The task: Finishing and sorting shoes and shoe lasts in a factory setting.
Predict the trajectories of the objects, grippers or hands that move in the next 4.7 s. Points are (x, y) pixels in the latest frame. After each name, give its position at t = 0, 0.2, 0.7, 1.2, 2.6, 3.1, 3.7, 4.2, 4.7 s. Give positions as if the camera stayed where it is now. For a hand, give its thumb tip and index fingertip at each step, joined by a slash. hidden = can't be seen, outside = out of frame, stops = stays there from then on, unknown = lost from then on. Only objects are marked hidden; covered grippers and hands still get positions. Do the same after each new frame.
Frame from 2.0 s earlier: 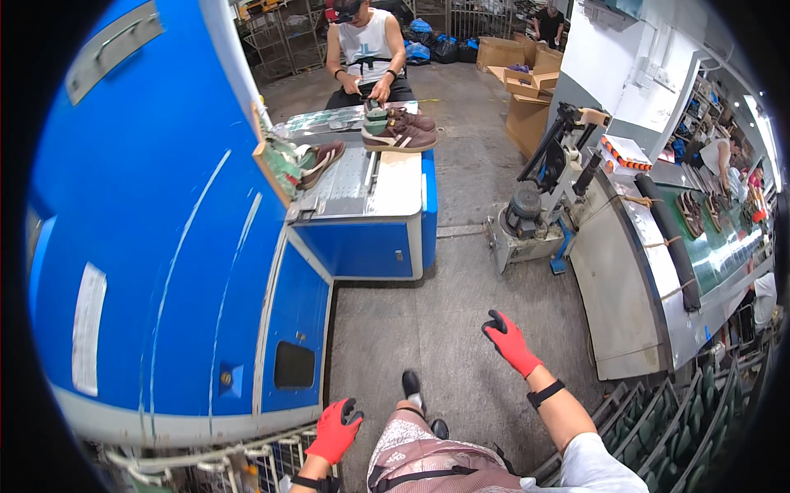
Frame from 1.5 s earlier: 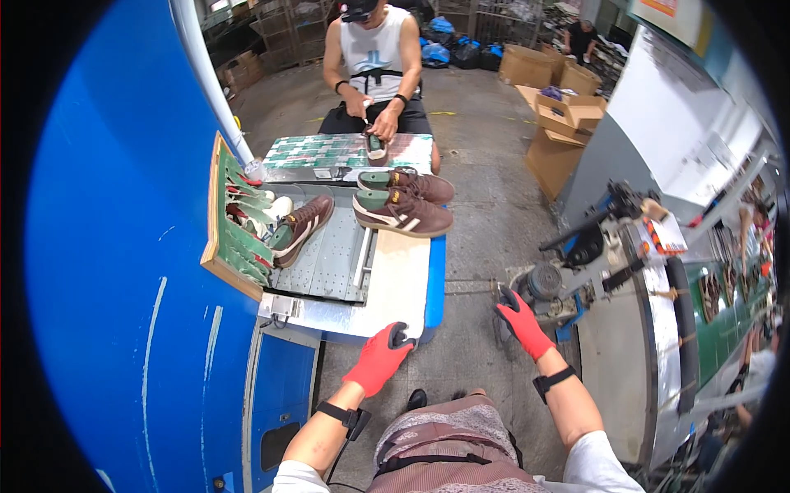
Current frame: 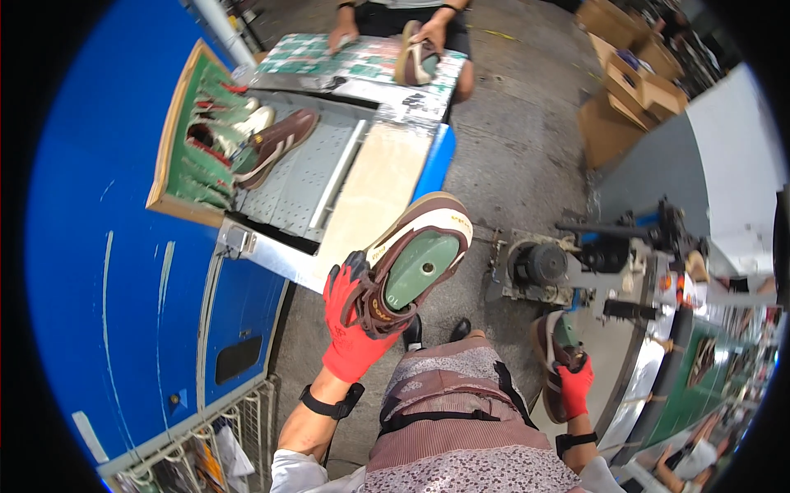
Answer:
brown sneaker with cream stripes: (405, 264) (484, 301) (607, 392) (658, 364) (666, 366) (624, 391) (648, 371) (667, 356) (667, 356)
brown sneaker with cream stripes: (558, 365) (595, 396) (637, 406) (637, 405) (637, 405) (637, 405) (637, 405) (635, 408) (649, 416)
green shoe last: (421, 266) (480, 304) (620, 361) (674, 337) hidden (667, 336) (680, 392) (628, 431) (641, 445)
green shoe last: (565, 335) (612, 375) (655, 395) (655, 393) (655, 393) (655, 393) (655, 393) (655, 393) (671, 384)
left hand: (408, 313)/(378, 269) (455, 346)/(435, 299) (584, 400)/(582, 388) (646, 351)/(649, 350) (647, 347)/(653, 341) (598, 388)/(595, 372) (627, 375)/(635, 350) (625, 408)/(642, 379) (646, 402)/(645, 389)
right hand: (559, 365)/(580, 352) (594, 398)/(611, 392) (642, 404)/(660, 402) (670, 350)/(690, 331) (658, 354)/(687, 332) (663, 355)/(658, 340) (664, 410)/(676, 390) (617, 435)/(627, 438) (664, 412)/(659, 401)

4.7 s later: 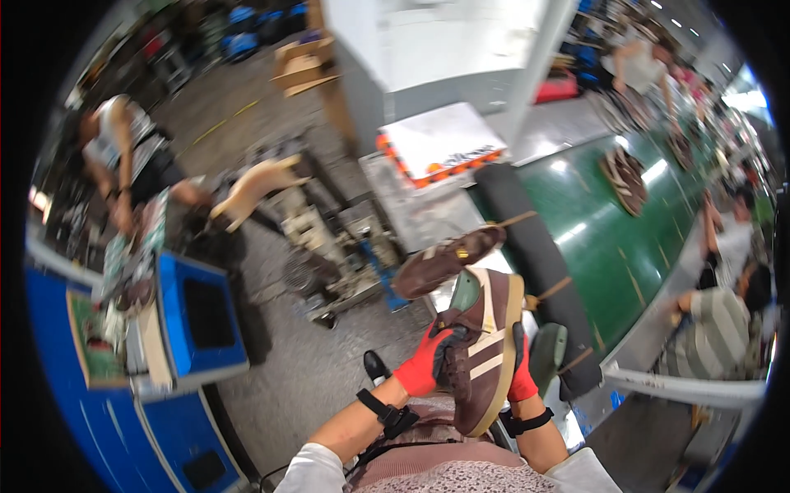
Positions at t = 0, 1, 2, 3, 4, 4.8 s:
brown sneaker with cream stripes: (447, 260) (447, 260) (447, 260) (447, 260) (556, 238) hidden
brown sneaker with cream stripes: (484, 350) (345, 286) (327, 335) (467, 314) (595, 221) hidden
green shoe last: (547, 359) (547, 359) (547, 359) (547, 359) (547, 359) (504, 415)
green shoe last: (465, 292) hidden hidden (576, 358) (544, 362) (520, 378)
left hand: (450, 338)/(448, 320) (341, 304)/(369, 298) (306, 346)/(336, 354) (448, 315)/(460, 278) (583, 195)/(579, 198) (506, 362)/(494, 363)
right hand: (515, 327)/(505, 313) (304, 284)/(302, 228) (319, 343)/(354, 296) (555, 367)/(599, 360) (486, 377)/(507, 354) (490, 388)/(477, 408)

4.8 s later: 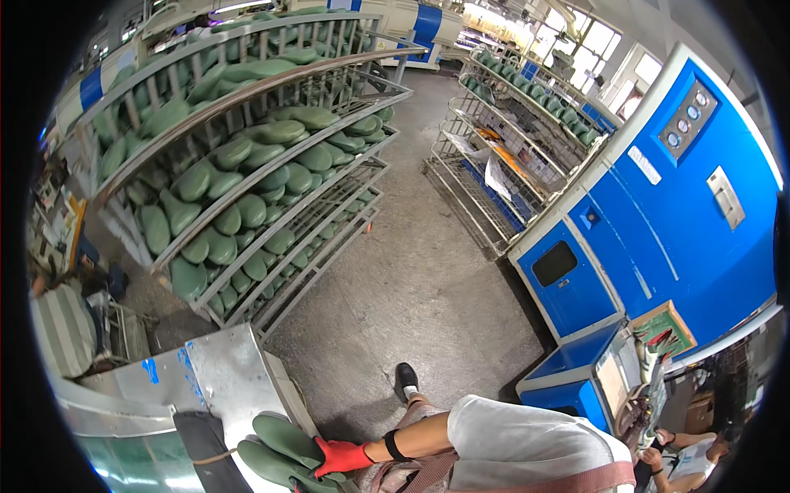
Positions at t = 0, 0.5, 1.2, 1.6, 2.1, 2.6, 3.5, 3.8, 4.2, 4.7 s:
green shoe last: (294, 442) (379, 284) (481, 141) (504, 107) hidden hidden hidden hidden hidden hidden
green shoe last: (276, 466) (349, 299) (466, 128) (490, 94) hidden hidden hidden hidden hidden hidden
brown sneaker with cream stripes: hidden hidden hidden hidden hidden (630, 409) (630, 409) (630, 409) (631, 407) (621, 382)
brown sneaker with cream stripes: hidden hidden hidden hidden hidden (639, 423) (639, 423) (639, 423) (638, 420) (623, 412)
green shoe last: hidden hidden hidden hidden hidden hidden (645, 394) (645, 394) (645, 389) (637, 356)
green shoe last: hidden hidden hidden hidden hidden hidden (650, 405) (650, 405) (647, 406) (632, 403)
left hand: (294, 481)/(302, 473) (361, 327)/(359, 325) (461, 130)/(456, 125) (488, 96)/(486, 89) (481, 93)/(484, 90) (510, 156)/(516, 159) (603, 362)/(620, 372) (619, 399)/(629, 410) (632, 402)/(637, 411) (620, 374)/(631, 385)
right hand: (318, 478)/(317, 437) (399, 309)/(394, 297) (486, 140)/(484, 147) (511, 104)/(505, 110) (488, 95)/(490, 99) (517, 189)/(523, 203) (590, 391)/(594, 408) (625, 425)/(636, 436) (629, 423)/(644, 426) (622, 409)/(631, 424)

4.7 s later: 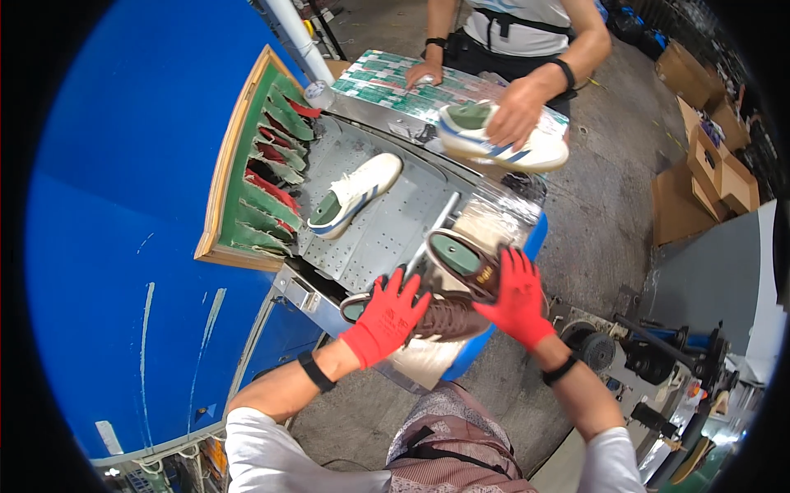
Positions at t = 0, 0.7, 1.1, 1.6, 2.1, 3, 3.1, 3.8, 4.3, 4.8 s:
brown sneaker with cream stripes: (422, 317) (560, 450) outside (663, 473) (666, 456) (663, 475) (663, 475) outside (672, 449) (672, 457)
brown sneaker with cream stripes: (479, 270) (635, 475) (645, 487) stops
green shoe last: (355, 311) (582, 454) (656, 479) (682, 453) hidden hidden hidden (659, 449) outside outside
green shoe last: (456, 254) (644, 462) (655, 480) stops
left hand: (406, 328)/(421, 292) (528, 462)/(553, 441) outside (638, 478)/(668, 463) (660, 452)/(667, 430) (654, 465)/(660, 459) (655, 465)/(659, 458) outside/(566, 473) (646, 454)/(667, 431) outside/(639, 475)
right hand: (481, 296)/(508, 248) (632, 485)/(647, 482) outside (673, 468)/(689, 449) (664, 456)/(698, 432) (653, 469)/(691, 453) (654, 470)/(691, 454) (660, 457)/(663, 435) outside outside

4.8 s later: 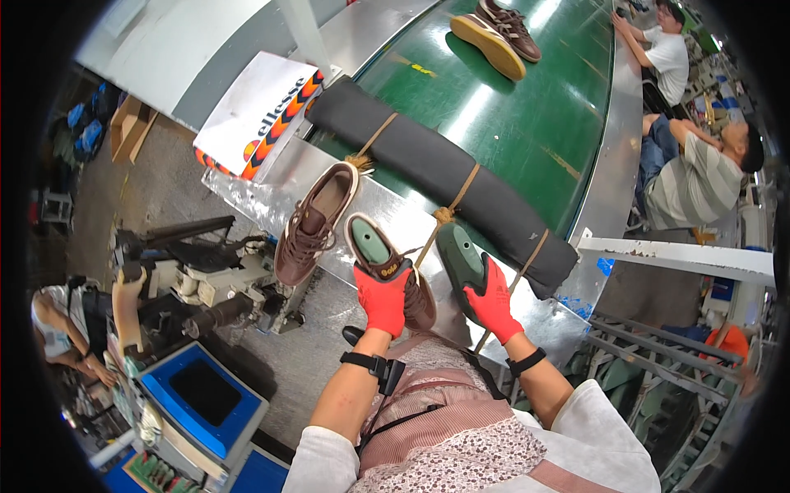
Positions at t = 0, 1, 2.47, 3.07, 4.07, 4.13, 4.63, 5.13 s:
brown sneaker with cream stripes: (316, 226) (316, 226) (316, 226) (316, 226) (358, 222) (375, 198) (556, 135) (556, 135)
brown sneaker with cream stripes: (390, 271) (199, 374) (248, 424) (290, 398) (400, 196) (407, 165) (516, 146) (516, 146)
green shoe last: (464, 267) hidden (463, 277) (463, 277) (463, 277) (463, 277) (466, 325) (455, 305)
green shoe last: (369, 242) hidden (196, 337) (330, 266) (494, 256) (491, 257) (475, 286) (473, 273)
left hand: (412, 276)/(375, 259) (224, 341)/(237, 308) (254, 415)/(270, 392) (291, 387)/(260, 348) (343, 183)/(340, 155) (359, 132)/(358, 128) (437, 239)/(451, 232) (445, 241)/(452, 232)
right hand: (470, 288)/(492, 258) (192, 368)/(152, 326) (234, 358)/(240, 338) (349, 333)/(392, 245) (442, 275)/(459, 248) (439, 267)/(453, 249) (448, 321)/(445, 330) (410, 268)/(417, 289)

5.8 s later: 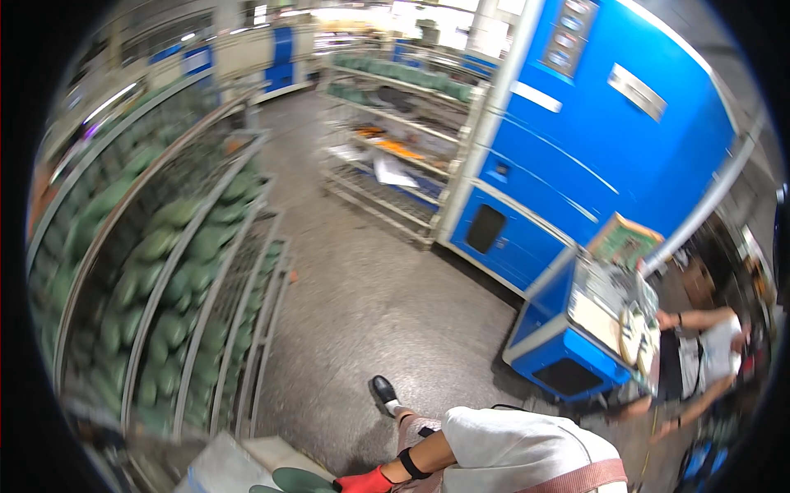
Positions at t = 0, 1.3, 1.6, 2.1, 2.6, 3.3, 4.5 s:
green shoe last: (305, 482) (389, 128) (395, 105) hidden hidden hidden hidden
green shoe last: (265, 489) (369, 119) (374, 103) hidden hidden hidden hidden
left hand: outside/(327, 485) (362, 125)/(362, 124) (370, 106)/(369, 101) (366, 108)/(368, 101) (379, 113)/(385, 110) (433, 198)/(438, 201) (618, 332)/(614, 323)
right hand: outside (389, 136)/(395, 142) (395, 105)/(397, 113) (372, 109)/(371, 111) (392, 112)/(401, 114) (443, 247)/(449, 260) (641, 355)/(655, 360)

